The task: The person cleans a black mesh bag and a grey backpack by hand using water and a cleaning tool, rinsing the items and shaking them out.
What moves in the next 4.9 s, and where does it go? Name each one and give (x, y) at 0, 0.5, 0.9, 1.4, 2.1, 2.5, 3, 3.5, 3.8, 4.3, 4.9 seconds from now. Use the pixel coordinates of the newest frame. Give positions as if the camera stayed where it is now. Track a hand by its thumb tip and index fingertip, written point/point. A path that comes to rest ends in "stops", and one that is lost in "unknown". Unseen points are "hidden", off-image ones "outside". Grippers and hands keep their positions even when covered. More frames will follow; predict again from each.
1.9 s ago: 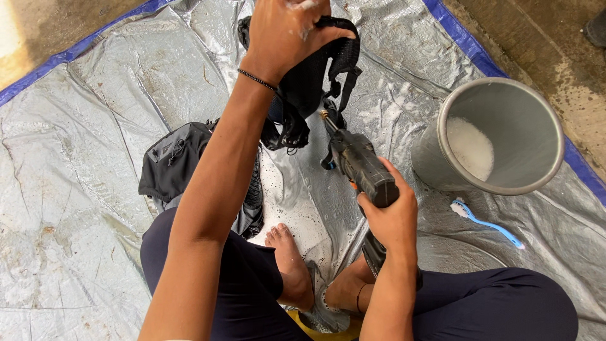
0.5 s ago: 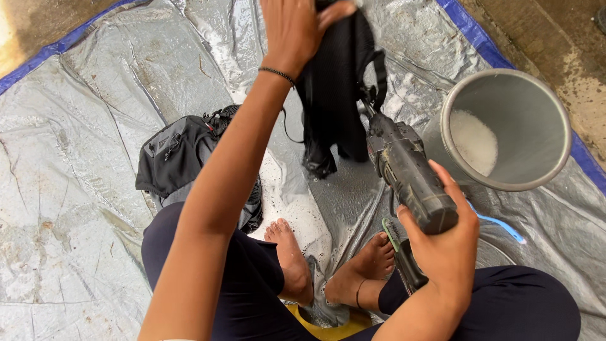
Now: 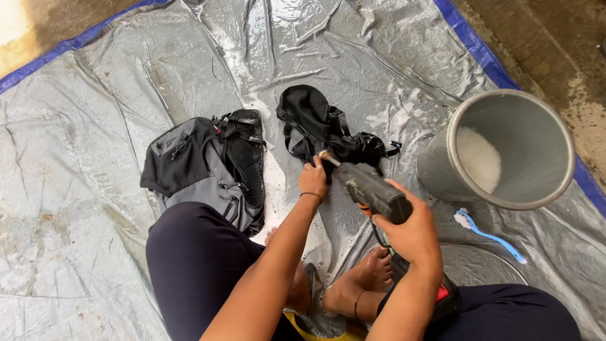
black mesh bag: (327, 133) (323, 139) (322, 139) (319, 146) (317, 147) (319, 145) (318, 144) (307, 123) (310, 122) (321, 135) (323, 134)
cordless pressure washer gun: (371, 192) (379, 197) (374, 206) (353, 217) (342, 218) (345, 217) (358, 220) (378, 219) (390, 224) (415, 241) (414, 231)
left hand: (334, 186)/(313, 156) (286, 172)/(280, 190) (286, 162)/(262, 141) (276, 189)/(260, 195) (284, 190)/(273, 192) (282, 198)/(275, 192) (274, 189)/(273, 190) (269, 116)/(247, 114) (268, 114)/(268, 102) (278, 107)/(284, 110) (287, 117)/(285, 111)
right hand: (373, 221)/(384, 183) (376, 225)/(388, 190) (377, 236)/(384, 198) (362, 253)/(358, 207) (351, 253)/(344, 204) (354, 251)/(346, 202) (367, 251)/(359, 205) (383, 251)/(384, 204) (398, 263)/(402, 212) (418, 282)/(431, 224) (419, 273)/(433, 219)

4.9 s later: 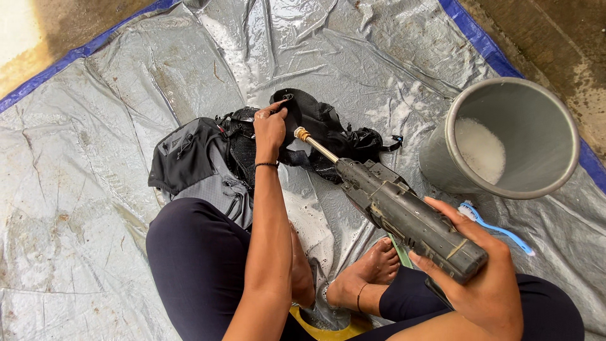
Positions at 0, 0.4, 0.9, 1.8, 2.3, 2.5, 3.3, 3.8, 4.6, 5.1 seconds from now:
black mesh bag: (322, 128) (322, 128) (318, 126) (313, 139) (310, 144) (309, 139) (341, 103) (315, 89) (313, 85) (314, 79)
cordless pressure washer gun: (407, 218) (395, 214) (384, 207) (390, 186) (372, 180) (367, 177) (436, 195) (407, 220) (386, 209) (391, 199)
left hand: (285, 112)/(284, 106) (283, 108)/(289, 102) (280, 104)/(281, 100) (323, 155)/(311, 155) (283, 112)/(261, 91) (282, 119)/(264, 98) (353, 41)/(355, 36) (317, 21)/(318, 15) (314, 13)/(316, 7) (314, 12)/(315, 9)
right hand: (413, 258)/(427, 205) (400, 251)/(410, 198) (390, 241)/(394, 196) (388, 216)/(403, 178) (372, 209)/(386, 177) (364, 205)/(377, 174) (418, 234)/(456, 192) (401, 267)/(423, 212) (383, 249)/(399, 195) (389, 236)/(403, 187)

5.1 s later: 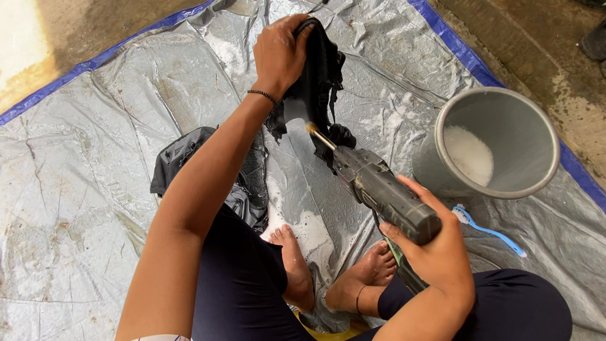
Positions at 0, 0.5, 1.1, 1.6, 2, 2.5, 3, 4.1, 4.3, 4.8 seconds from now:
black mesh bag: (312, 87) (307, 92) (286, 79) (330, 109) (316, 125) (314, 153) (312, 153) (321, 155) (321, 161) (325, 155)
cordless pressure washer gun: (385, 194) (400, 196) (393, 196) (410, 199) (400, 188) (384, 194) (367, 183) (364, 196) (363, 182) (350, 175)
left hand: (313, 28)/(313, 26) (312, 24)/(312, 26) (266, 17)/(269, 18) (367, 45)/(358, 43) (315, 166)/(289, 151) (324, 188)/(301, 198) (301, 150)/(293, 159) (295, 154)/(297, 154) (281, 141)/(287, 140) (327, 126)/(308, 128)
right hand: (384, 228)/(396, 183) (398, 226)/(413, 184) (393, 230)/(406, 185) (405, 231)/(421, 188) (395, 220)/(412, 178) (386, 225)/(393, 185) (365, 213)/(375, 176) (369, 224)/(386, 206) (366, 208)/(376, 208) (346, 195)/(349, 199)

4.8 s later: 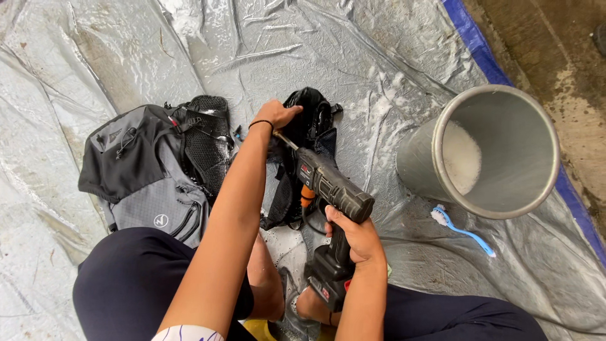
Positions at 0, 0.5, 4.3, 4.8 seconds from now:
black mesh bag: (301, 147) (273, 130) (354, 81) (337, 86)
cordless pressure washer gun: (331, 186) (350, 204) (350, 226) (355, 225)
left hand: (304, 113)/(281, 110) (286, 74)/(277, 71) outside/(337, 1) unknown
right hand: (326, 211)/(328, 215) (350, 257)/(380, 234) (343, 268)/(368, 273) (349, 268)/(376, 281)

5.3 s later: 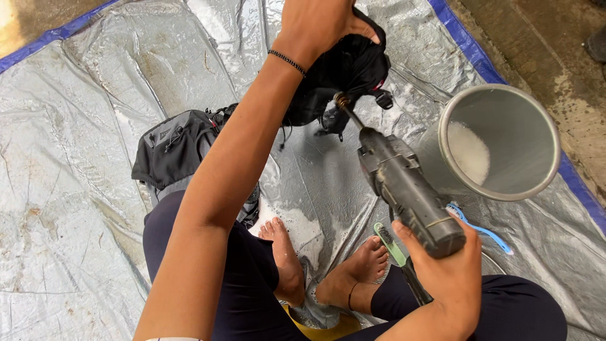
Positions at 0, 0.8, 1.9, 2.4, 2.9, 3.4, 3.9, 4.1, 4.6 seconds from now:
black mesh bag: (341, 74) (301, 118) (327, 76) (337, 85) (327, 85) (316, 95) (325, 73) (339, 71) (326, 89)
cordless pressure washer gun: (407, 191) (398, 195) (390, 178) (379, 170) (439, 179) (354, 163) (400, 198) (418, 204) (416, 198)
left hand: (385, 44)/(337, 11) (312, 79)/(293, 76) (352, 32)/(355, 29) (362, 31)/(346, 30) (347, 49)/(370, 39) (314, 33)/(347, 38) outside (337, 1)/outside (340, 29)/outside
right hand: (395, 228)/(415, 238) (391, 231)/(408, 236) (383, 215)/(396, 221) (366, 206)/(386, 221) (419, 213)/(429, 222) (339, 199)/(365, 212) (396, 236)/(413, 244) (414, 243)/(429, 252) (414, 239)/(431, 250)

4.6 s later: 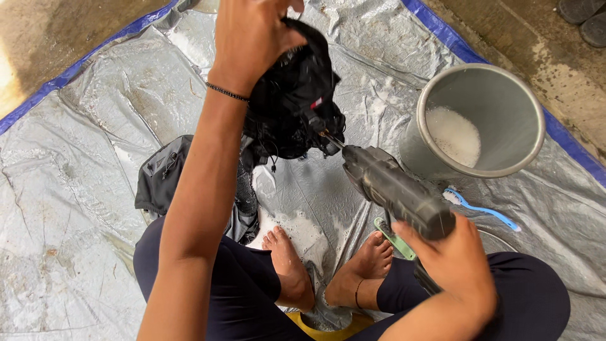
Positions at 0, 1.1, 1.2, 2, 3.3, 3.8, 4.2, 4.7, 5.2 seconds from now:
black mesh bag: (292, 99) (258, 77) (256, 77) (271, 84) (271, 69) (276, 78) (276, 64) (268, 75) (284, 110)
cordless pressure washer gun: (395, 189) (414, 198) (416, 199) (409, 198) (445, 202) (394, 177) (380, 157) (370, 156) (402, 173)
left hand: (294, 42)/(293, 15) (268, 10)/(210, 11) (234, 10)/(205, 14) (264, 23)/(253, 17) (236, 50)/(249, 38) (248, 54)/(265, 40) (249, 31)/(226, 13) (253, 30)/(208, 15) unknown
right hand: (396, 230)/(417, 239) (415, 239)/(432, 235) (416, 242)/(452, 234) (406, 242)/(421, 239) (439, 241)/(426, 229) (391, 209)/(406, 209) (375, 186)/(388, 187) (367, 184)/(380, 176) (397, 201)/(413, 212)

